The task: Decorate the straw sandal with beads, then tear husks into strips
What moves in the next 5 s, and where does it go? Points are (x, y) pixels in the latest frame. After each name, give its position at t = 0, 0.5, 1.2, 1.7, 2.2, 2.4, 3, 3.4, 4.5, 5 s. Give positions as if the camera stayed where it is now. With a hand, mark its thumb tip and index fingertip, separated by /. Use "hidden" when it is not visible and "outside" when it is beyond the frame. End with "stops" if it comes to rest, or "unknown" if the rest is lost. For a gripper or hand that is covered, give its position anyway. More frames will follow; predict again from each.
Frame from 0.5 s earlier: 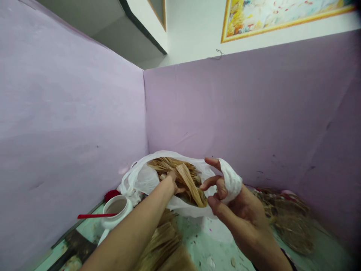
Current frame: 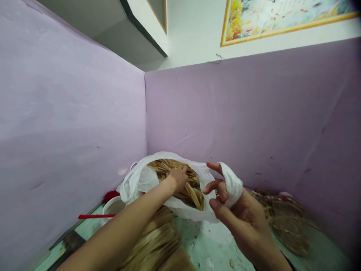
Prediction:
white plastic bag of husks: (175, 186) (172, 183) (171, 185) (173, 181) (170, 179) (172, 180) (174, 179) (175, 179) (174, 175) (176, 172)
left hand: (187, 185)/(188, 180) (185, 185)/(182, 182) (121, 185)/(125, 182) (172, 140)/(178, 141) (170, 150)/(170, 152) (175, 145)/(173, 149) (176, 145)/(177, 149) (173, 142)/(172, 144) unknown
right hand: (212, 196)/(211, 178) (216, 176)/(215, 180) (185, 162)/(201, 139) (164, 146)/(162, 153) (171, 147)/(168, 160) (167, 158)/(169, 161) (170, 158)/(165, 154) (172, 156)/(171, 155) (174, 157)/(172, 157) (199, 175)/(199, 180)

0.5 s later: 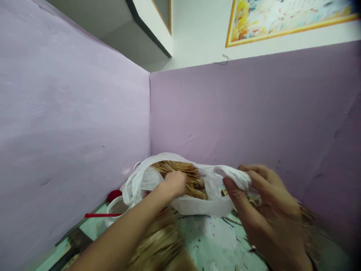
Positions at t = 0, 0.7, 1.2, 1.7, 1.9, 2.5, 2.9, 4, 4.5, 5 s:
white plastic bag of husks: (178, 184) (176, 186) (178, 182) (175, 181) (176, 181) (178, 180) (179, 180) (178, 176) stops
left hand: (189, 187)/(186, 184) (126, 184)/(130, 182) (177, 141)/(184, 142) (175, 151)/(175, 153) (180, 146)/(178, 150) (181, 145)/(181, 150) (178, 143)/(176, 145) unknown
right hand: (225, 180)/(223, 183) (191, 163)/(208, 140) (169, 147)/(167, 154) (175, 148)/(173, 161) (172, 159)/(173, 161) (175, 158)/(169, 155) (177, 157)/(175, 156) (178, 158)/(176, 158) (204, 177)/(203, 182) (211, 184)/(214, 168)

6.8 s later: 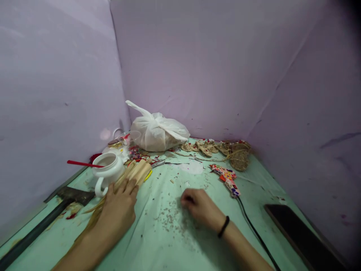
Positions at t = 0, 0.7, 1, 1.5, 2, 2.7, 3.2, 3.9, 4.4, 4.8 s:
pile of long corn husks: (117, 199) (113, 210) stops
wide pale corn husk: (138, 177) (144, 209) (144, 209) (135, 202) (131, 198) (168, 202) (182, 213) (178, 215) (183, 216) (183, 218)
narrower pale corn husk: hidden hidden hidden hidden hidden hidden hidden hidden (165, 205) (159, 198)
left hand: (130, 202)/(139, 186) (156, 177)/(161, 178) (168, 187)/(164, 190) (144, 180)/(143, 187) (147, 177)/(147, 183) (160, 187)/(159, 187) (178, 184)/(176, 182) (177, 189)/(174, 187) (167, 182)/(166, 186) unknown
right hand: (186, 205)/(180, 206) (144, 256)/(136, 248) (200, 202)/(192, 202) (178, 209)/(173, 206) (154, 209)/(151, 212) (187, 185)/(181, 185) (194, 186)/(186, 185) (192, 194)/(197, 201) (195, 192)/(197, 197) (198, 191)/(201, 196)

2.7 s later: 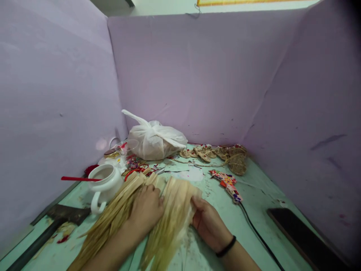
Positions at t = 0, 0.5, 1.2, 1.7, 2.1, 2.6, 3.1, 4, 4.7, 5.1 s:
wide pale corn husk: (172, 215) (188, 227) (184, 229) (189, 231) (190, 233) (192, 213) (186, 235) (185, 225) (186, 230) (185, 232)
narrower pale corn husk: hidden hidden hidden (169, 219) (162, 212) (154, 203) stops
left hand: (161, 198)/(160, 197) (180, 195)/(178, 191) (179, 199)/(176, 197) (169, 193)/(167, 197) unknown
right hand: (189, 195)/(183, 194) (197, 195)/(188, 194) (195, 204)/(201, 211) (198, 201)/(201, 207) (201, 200)/(204, 205) (207, 196)/(200, 195) (193, 204)/(197, 212) (184, 215)/(188, 221) (186, 211)/(182, 214) (189, 207)/(186, 212)

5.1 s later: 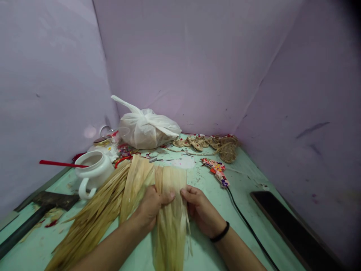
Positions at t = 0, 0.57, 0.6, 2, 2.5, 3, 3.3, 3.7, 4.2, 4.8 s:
wide pale corn husk: (171, 211) (169, 205) (169, 205) (169, 214) (169, 214) (165, 208) (162, 211) (168, 214) (169, 215) (164, 201)
bunch of thin husk strips: hidden (191, 196) (192, 196) (189, 206) (193, 207) (258, 202) (228, 194) (192, 207) (188, 212) (214, 197)
left hand: (179, 195)/(176, 188) (174, 190)/(169, 185) (174, 189)/(169, 185) (178, 200)/(178, 200) (179, 196)/(177, 190) (172, 189)/(166, 184) (176, 198)/(173, 192) (181, 203)/(181, 196) (180, 201)/(177, 199) (172, 187)/(167, 187)
right hand: (178, 191)/(176, 195) (197, 182)/(196, 186) (200, 181)/(199, 185) (173, 201)/(172, 202) (185, 186)/(183, 195) (261, 173)/(269, 175) (227, 175)/(221, 178) (174, 197)/(180, 205) (174, 196)/(172, 202) (212, 177)/(214, 187)

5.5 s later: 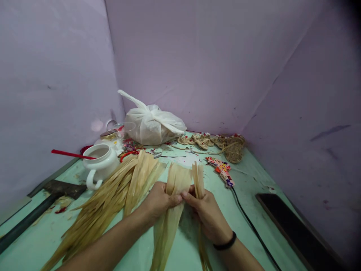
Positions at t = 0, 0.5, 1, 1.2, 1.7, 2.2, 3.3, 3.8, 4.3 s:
bunch of thin husk strips: (199, 202) (196, 202) (203, 201) (238, 198) (196, 201) (192, 202) (203, 202) (199, 202) (198, 202)
left hand: (189, 199)/(187, 194) (186, 199)/(182, 192) (182, 191)/(179, 191) (177, 186)/(173, 184) (190, 203)/(190, 195) (186, 197)/(182, 198) (182, 188)/(181, 187) (185, 193)/(177, 198) (188, 191)/(182, 198)
right hand: (179, 191)/(186, 197) (177, 195)/(178, 198) (195, 181)/(192, 187) (235, 174)/(238, 178) (179, 194)/(183, 198) (179, 193)/(178, 199) (186, 187)/(193, 194) (180, 195)/(186, 201) (178, 196)/(185, 203)

